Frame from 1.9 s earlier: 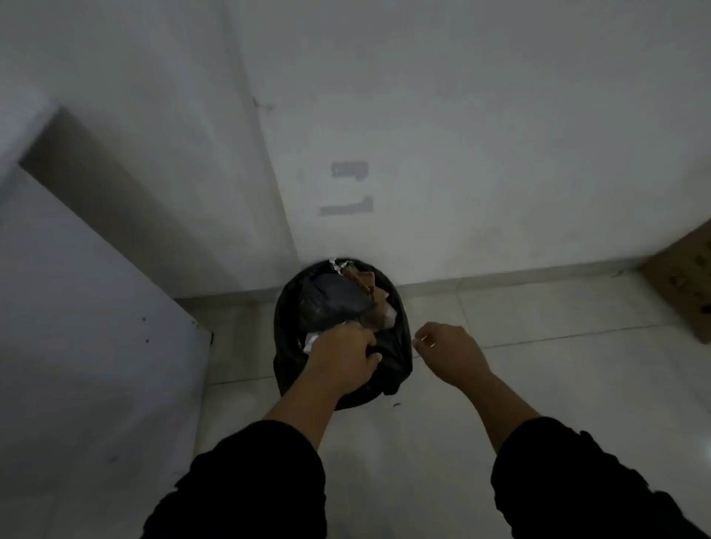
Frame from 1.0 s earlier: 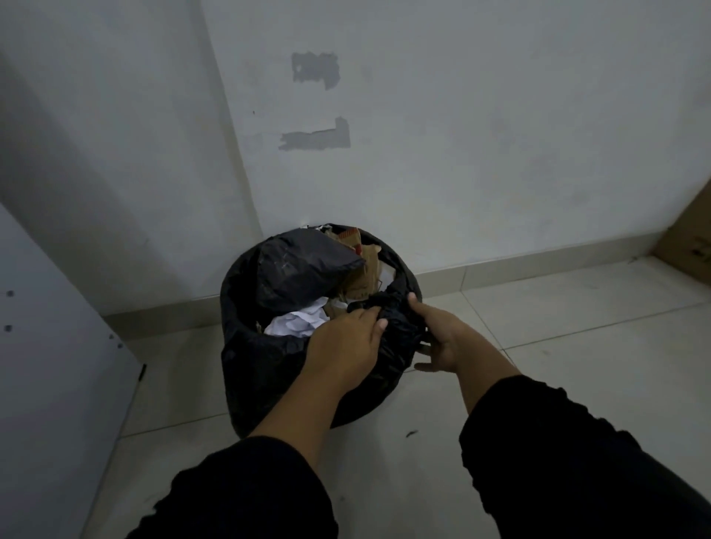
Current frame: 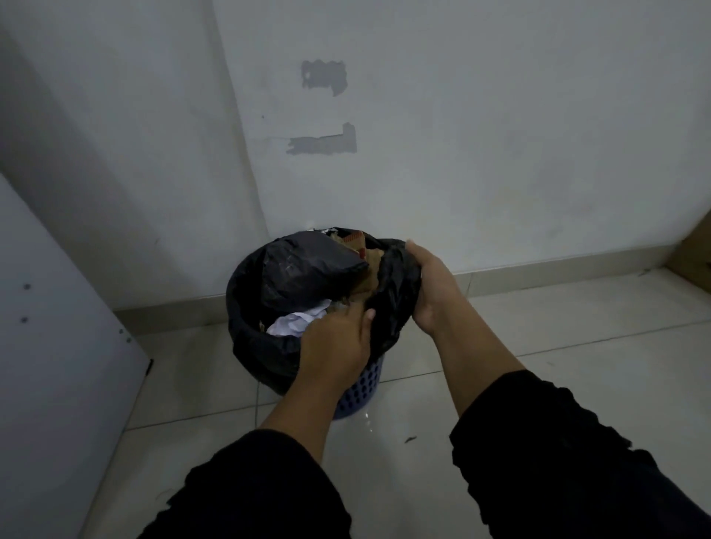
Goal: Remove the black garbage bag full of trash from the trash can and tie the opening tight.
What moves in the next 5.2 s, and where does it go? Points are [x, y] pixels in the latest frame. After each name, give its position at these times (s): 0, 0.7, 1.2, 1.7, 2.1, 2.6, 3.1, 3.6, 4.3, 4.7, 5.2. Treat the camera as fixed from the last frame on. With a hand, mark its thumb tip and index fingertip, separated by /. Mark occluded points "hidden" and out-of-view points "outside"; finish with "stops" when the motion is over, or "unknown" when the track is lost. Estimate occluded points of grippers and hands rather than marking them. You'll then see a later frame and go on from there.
black garbage bag with red drawstring: [322, 308] [310, 310] [311, 309] [322, 291] [322, 279] [326, 309] [328, 262] [328, 248] [327, 280] [329, 259] [321, 245]
left hand: [367, 307]/[361, 322] [219, 299]/[263, 343] [236, 302]/[283, 346] [223, 246]/[227, 245] [253, 189]/[254, 189] [269, 241]/[267, 255] [250, 145]/[259, 163] [249, 117]/[274, 122] [317, 187]/[315, 187] [292, 175]/[296, 175] [250, 145]/[265, 153]
right hand: [405, 243]/[379, 256] [354, 255]/[338, 265] [355, 269]/[347, 278] [403, 243]/[399, 261] [361, 191]/[354, 218] [348, 246]/[356, 250] [377, 157]/[390, 175] [389, 105]/[377, 111] [323, 205]/[335, 217] [386, 143]/[402, 144] [360, 150]/[365, 158]

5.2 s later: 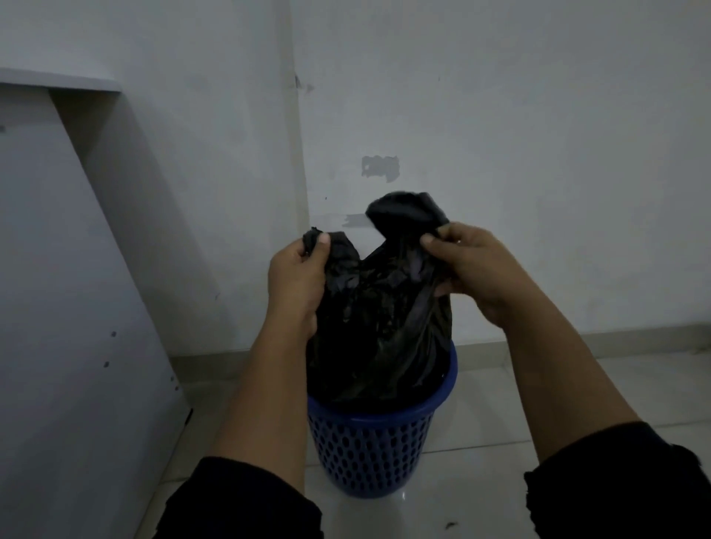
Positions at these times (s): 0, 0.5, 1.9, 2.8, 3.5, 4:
black garbage bag with red drawstring: [380, 317] [375, 307] [408, 356] [390, 401] [387, 389] [410, 393]
left hand: [327, 231]/[338, 237] [316, 199]/[315, 181] [355, 217]/[354, 227] [314, 329]/[314, 354] [318, 345]/[331, 379] [370, 365]/[353, 362]
right hand: [420, 239]/[425, 247] [450, 186]/[467, 210] [457, 257]/[450, 274] [443, 371]/[459, 376] [436, 364]/[475, 386] [468, 330]/[481, 335]

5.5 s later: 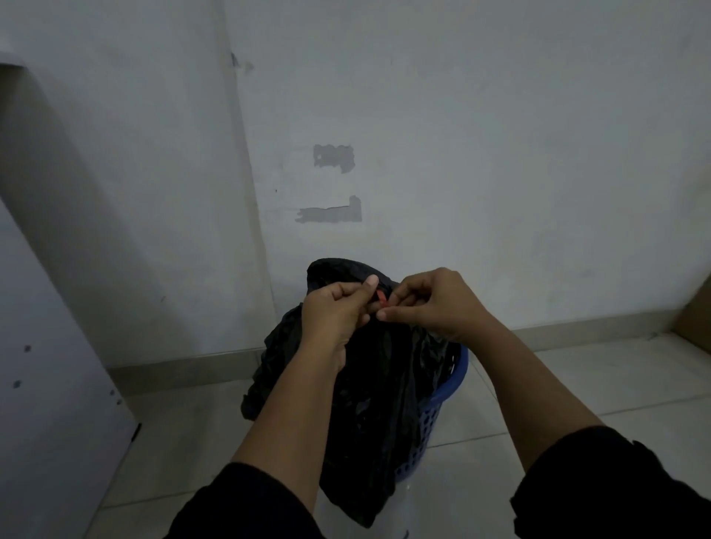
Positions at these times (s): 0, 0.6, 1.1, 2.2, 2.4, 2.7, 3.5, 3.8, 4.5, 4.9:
black garbage bag with red drawstring: [364, 383] [362, 376] [359, 375] [356, 382] [356, 382] [355, 384] [352, 375] [351, 372] [351, 377] [362, 370]
left hand: [376, 278]/[374, 289] [404, 294]/[369, 250] [381, 317]/[372, 313] [384, 313]/[381, 310] [380, 314]/[379, 311] [391, 315]/[387, 316] [385, 328]/[381, 330] [372, 316]/[369, 311] [288, 290]/[320, 314] [332, 296]/[342, 302]
right hand: [379, 315]/[390, 310] [404, 266]/[400, 269] [449, 247]/[448, 249] [400, 283]/[396, 295] [391, 297]/[391, 325] [389, 293]/[380, 305] [395, 303]/[387, 315] [402, 294]/[392, 310] [342, 300]/[354, 311] [340, 295]/[371, 303]

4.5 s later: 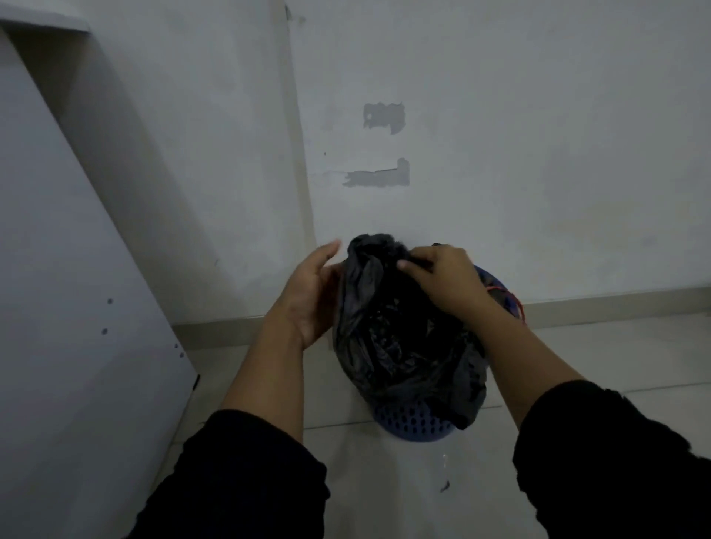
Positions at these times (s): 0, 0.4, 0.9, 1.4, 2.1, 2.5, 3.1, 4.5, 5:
black garbage bag with red drawstring: [408, 333] [420, 327] [421, 328] [417, 329] [410, 329] [408, 331] [406, 331] [421, 324] [419, 329]
left hand: [348, 248]/[379, 272] [388, 256]/[396, 263] [429, 290]/[411, 262] [399, 265]/[382, 252] [370, 260]/[362, 257] [381, 271]/[378, 272] [367, 235]/[366, 239] [290, 261]/[313, 274] [385, 264]/[389, 263]
right hand: [398, 260]/[408, 271] [403, 252]/[431, 261] [435, 269]/[419, 260] [409, 255]/[414, 267] [406, 256]/[407, 269] [393, 247]/[398, 263] [385, 246]/[390, 221] [408, 280]/[404, 283] [395, 273]/[390, 276]

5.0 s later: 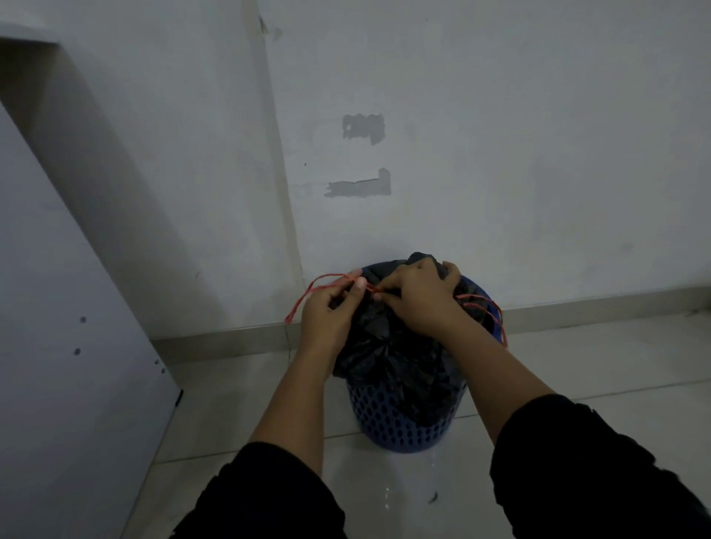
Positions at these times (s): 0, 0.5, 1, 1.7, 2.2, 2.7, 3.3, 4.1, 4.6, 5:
black garbage bag with red drawstring: [400, 342] [404, 343] [405, 344] [396, 353] [399, 354] [398, 345] [401, 352] [423, 331] [422, 318] [434, 318]
left hand: [364, 278]/[368, 276] [338, 265]/[354, 278] [362, 263]/[379, 278] [404, 282]/[402, 297] [404, 285]/[406, 303] [379, 267]/[386, 283] [372, 256]/[382, 259] [419, 335]/[398, 291] [409, 292]/[381, 247] [406, 282]/[381, 315]
right hand: [375, 286]/[371, 288] [404, 254]/[408, 266] [451, 264]/[436, 270] [411, 297]/[402, 300] [425, 250]/[409, 252] [419, 292]/[413, 303] [402, 266]/[392, 270] [419, 256]/[403, 288] [436, 294]/[427, 302] [477, 273]/[482, 253]

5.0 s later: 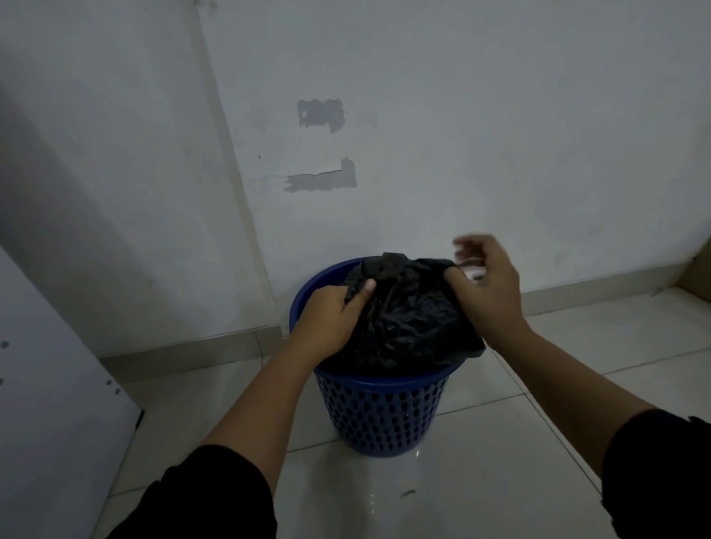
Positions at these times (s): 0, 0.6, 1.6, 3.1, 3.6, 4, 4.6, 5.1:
black garbage bag with red drawstring: [404, 317] [389, 320] [399, 335] [393, 338] [391, 335] [388, 332] [392, 320] [395, 285]
left hand: [373, 280]/[347, 318] [374, 289]/[355, 261] [394, 323]/[391, 291] [380, 306]/[375, 306] [376, 304]/[349, 322] [371, 301]/[355, 321] [369, 293]/[371, 296] [377, 227]/[380, 228]
right hand: [448, 266]/[453, 245] [413, 288]/[398, 287] [412, 285]/[416, 289] [404, 303]/[439, 295] [390, 312]/[446, 307] [397, 298]/[435, 286] [413, 298]/[426, 285] [430, 232]/[444, 231]

